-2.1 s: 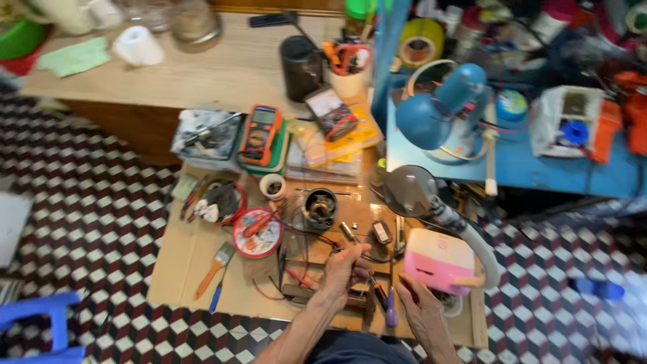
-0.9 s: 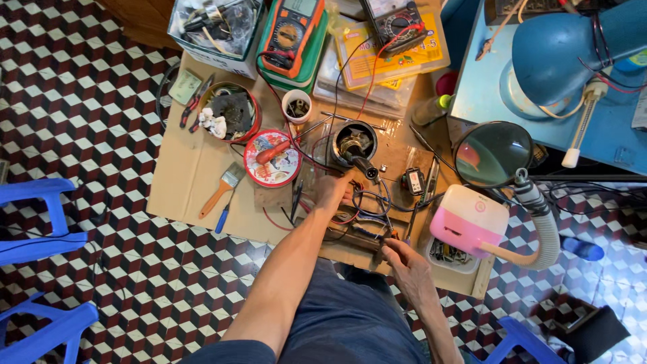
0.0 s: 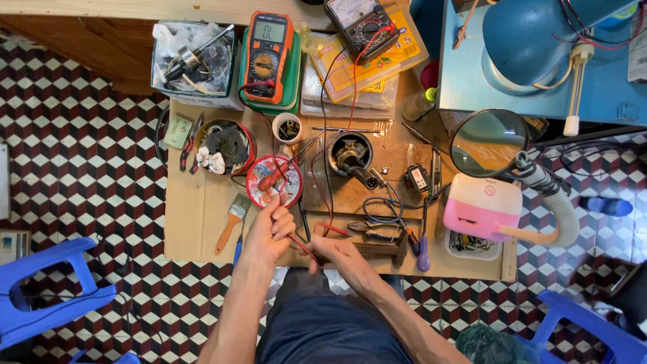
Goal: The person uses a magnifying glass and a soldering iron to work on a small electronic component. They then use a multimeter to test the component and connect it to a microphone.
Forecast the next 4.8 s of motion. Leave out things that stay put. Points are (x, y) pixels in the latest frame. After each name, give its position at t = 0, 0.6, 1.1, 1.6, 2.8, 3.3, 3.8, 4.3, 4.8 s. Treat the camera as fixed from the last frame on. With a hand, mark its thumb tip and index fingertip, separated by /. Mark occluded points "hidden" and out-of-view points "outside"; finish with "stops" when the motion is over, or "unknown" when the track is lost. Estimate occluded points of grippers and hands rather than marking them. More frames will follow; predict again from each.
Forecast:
red multimeter probe with lead: (314, 261) (389, 315) (370, 280) (389, 216) (438, 237) (437, 190) (427, 182) (440, 178) (436, 172)
black multimeter probe with lead: (318, 257) (378, 306) (356, 287) (368, 228) (363, 210) (354, 199) (349, 204) (349, 198) (353, 193)
left hand: (275, 194)/(285, 197) (251, 170)/(258, 176) (340, 302)/(360, 279) (367, 240)/(374, 226) (364, 201)/(354, 184) (339, 187)/(355, 187) (369, 189)/(362, 183) (372, 186)/(369, 173) (373, 179)/(373, 170)
right hand: (315, 238)/(302, 252) (361, 271)/(345, 258) (351, 237)/(332, 230) (392, 229)/(385, 213) (414, 209)/(419, 194) (417, 177)/(415, 170) (407, 173)/(406, 166) (408, 166)/(403, 164) (404, 163)/(399, 163)

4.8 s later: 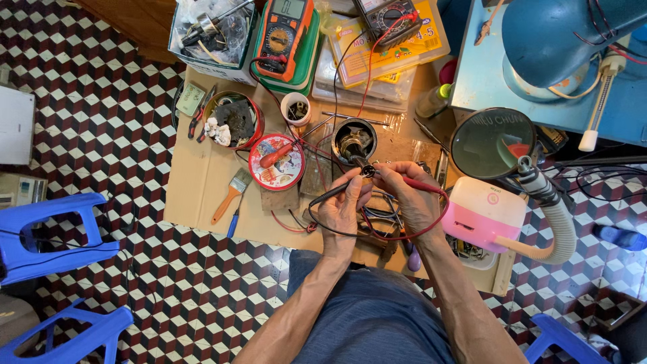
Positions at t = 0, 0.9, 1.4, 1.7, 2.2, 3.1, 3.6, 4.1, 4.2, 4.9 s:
red multimeter probe with lead: (419, 184) (415, 179) (414, 179) (415, 178) (415, 179) (419, 169) stops
black multimeter probe with lead: (334, 192) (332, 189) (332, 190) (333, 189) (338, 190) (345, 181) stops
left hand: (355, 182)/(359, 172) (351, 180)/(359, 171) (352, 178)/(360, 170) (352, 178)/(360, 169) (357, 179)/(362, 168) (362, 173)/(364, 162) stops

